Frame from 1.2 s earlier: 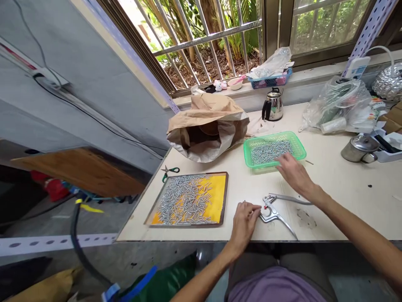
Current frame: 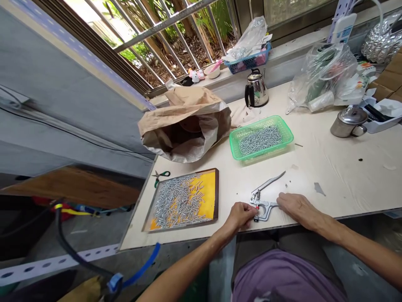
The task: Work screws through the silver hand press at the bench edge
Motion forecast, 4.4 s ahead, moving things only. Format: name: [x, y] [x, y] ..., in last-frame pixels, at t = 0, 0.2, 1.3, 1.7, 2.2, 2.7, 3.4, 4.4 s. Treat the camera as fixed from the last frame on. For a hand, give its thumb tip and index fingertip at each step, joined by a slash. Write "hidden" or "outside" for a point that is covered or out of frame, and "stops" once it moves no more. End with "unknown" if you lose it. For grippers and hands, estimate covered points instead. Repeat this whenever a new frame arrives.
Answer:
silver hand press pliers: [267, 201] [266, 205] [268, 205] [268, 206] [279, 203] [278, 202] [260, 206] [258, 205]
small silver screw: [257, 209] [257, 214] [259, 219] [259, 219] hidden hidden hidden hidden
left hand: [260, 210]/[256, 216] [263, 216]/[257, 223] [263, 217]/[256, 227] [259, 217]/[255, 227] [280, 211]/[279, 191] [278, 204]/[277, 200] [293, 227]/[290, 208] [199, 186]/[201, 190]
right hand: [284, 203]/[283, 211] [285, 208]/[283, 215] [282, 212]/[270, 182] [284, 210]/[279, 192] [287, 213]/[279, 194] [284, 198]/[282, 201] [264, 185]/[264, 187] [254, 165]/[253, 168]

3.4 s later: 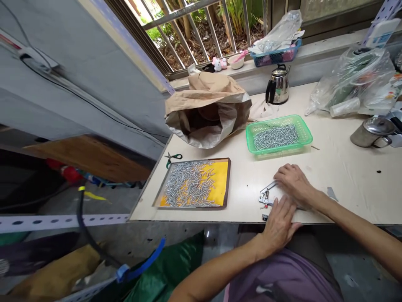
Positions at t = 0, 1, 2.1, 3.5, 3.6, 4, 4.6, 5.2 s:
small silver screw: hidden hidden [201, 184] [264, 208] [264, 208] [265, 210] [265, 212] hidden
left hand: [301, 225]/[299, 206] [210, 173]/[212, 177] [203, 185]/[205, 186] [269, 209]/[262, 213] [269, 209]/[261, 213] [271, 212]/[259, 217] [270, 213]/[261, 218] [278, 208]/[275, 196]
right hand: [275, 181]/[275, 183] [275, 158]/[271, 162] [203, 189]/[198, 182] [295, 205]/[290, 210] [295, 205]/[290, 210] [289, 209]/[282, 190] [291, 210]/[278, 180] [291, 207]/[286, 191]

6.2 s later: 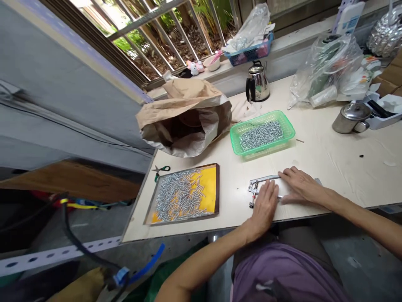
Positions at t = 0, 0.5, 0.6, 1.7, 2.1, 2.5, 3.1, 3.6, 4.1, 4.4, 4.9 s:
silver hand press pliers: [269, 188] [258, 194] [259, 197] [260, 194] [261, 195] [261, 195] [262, 197] [263, 200] [263, 200] [263, 200] [273, 197]
small silver screw: hidden hidden hidden [245, 197] [249, 198] [251, 201] [254, 207] [255, 213] [255, 213] [255, 213] hidden
left hand: [278, 198]/[280, 186] [287, 213]/[288, 201] [286, 219]/[288, 210] [242, 197]/[242, 199] [250, 199]/[248, 200] [256, 198]/[249, 205] [261, 208]/[251, 213] [262, 212]/[249, 220] [261, 212]/[249, 220] [258, 210]/[248, 222] [273, 204]/[275, 185]
right hand: [281, 195]/[278, 179] [262, 181]/[260, 183] [255, 192]/[255, 196] [275, 201]/[271, 203] [277, 200]/[275, 206] [277, 200]/[275, 207] [283, 202]/[278, 207] [278, 208]/[266, 180] [277, 206]/[262, 179] [276, 201]/[261, 182] [280, 205]/[267, 181]

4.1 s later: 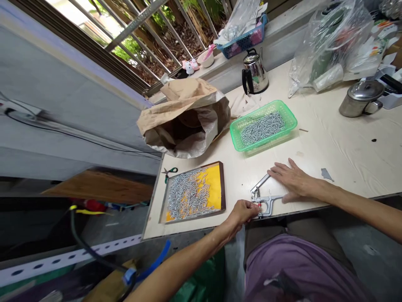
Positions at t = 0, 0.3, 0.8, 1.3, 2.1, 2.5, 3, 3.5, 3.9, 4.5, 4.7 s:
silver hand press pliers: [268, 195] [268, 195] [278, 191] [279, 186] [262, 192] [260, 189] [257, 194] [260, 190] [261, 191] stops
small silver screw: hidden hidden hidden hidden hidden hidden hidden [244, 192] [253, 197] [254, 202] [253, 203]
left hand: [266, 207]/[254, 215] [263, 205]/[254, 217] [278, 198]/[279, 178] [280, 187]/[279, 187] [293, 208]/[291, 194] [220, 197]/[224, 193] [205, 186]/[210, 188] [240, 193]/[242, 193] [254, 197]/[253, 199] [256, 201]/[248, 211] [256, 203]/[247, 212]
right hand: [283, 199]/[266, 173] [281, 195]/[265, 177] [286, 198]/[271, 175] [282, 182]/[285, 186] [262, 180]/[261, 182] [248, 194]/[251, 200] [260, 151]/[258, 149] [273, 191]/[275, 198] [277, 192]/[275, 199] [276, 195]/[272, 195] [276, 201]/[266, 177]

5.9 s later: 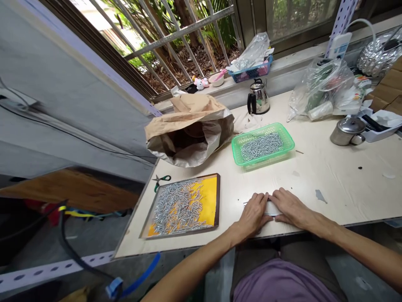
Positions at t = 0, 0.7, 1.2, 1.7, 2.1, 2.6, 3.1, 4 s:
silver hand press pliers: [270, 208] [272, 206] [260, 204] [258, 204] [258, 208] [256, 206] [257, 206] [258, 210]
left hand: [270, 218]/[270, 197] [269, 207]/[268, 208] [284, 223]/[282, 206] [287, 227]/[283, 205] [241, 202]/[244, 198] [196, 186]/[201, 188] [247, 213]/[245, 215] [254, 220]/[247, 224]
right hand: [277, 217]/[269, 200] [277, 201]/[277, 207] [277, 190]/[273, 186] [245, 216]/[242, 220] [247, 158]/[244, 152] [265, 209]/[263, 211] [269, 209]/[268, 216] [269, 216]/[261, 191]

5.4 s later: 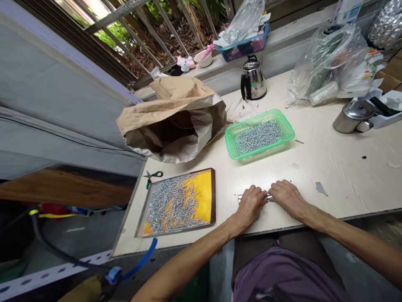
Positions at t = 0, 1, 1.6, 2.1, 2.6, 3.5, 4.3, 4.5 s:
silver hand press pliers: [268, 198] [256, 196] [250, 204] [256, 197] [256, 198] [256, 201] [259, 208] [259, 208]
small silver screw: hidden hidden hidden hidden [237, 201] [247, 211] [250, 222] [250, 223]
left hand: [266, 198]/[266, 198] [279, 219]/[280, 202] [192, 185]/[195, 187] [192, 184]/[196, 186] [235, 203]/[238, 205] [251, 211]/[246, 218] [256, 221]/[245, 230] [255, 220]/[244, 231]
right hand: [269, 196]/[271, 198] [244, 203]/[247, 206] [248, 154]/[244, 146] [270, 199]/[267, 204] [268, 199]/[269, 206] [270, 202]/[268, 206] [270, 212]/[257, 188] [269, 210]/[260, 192]

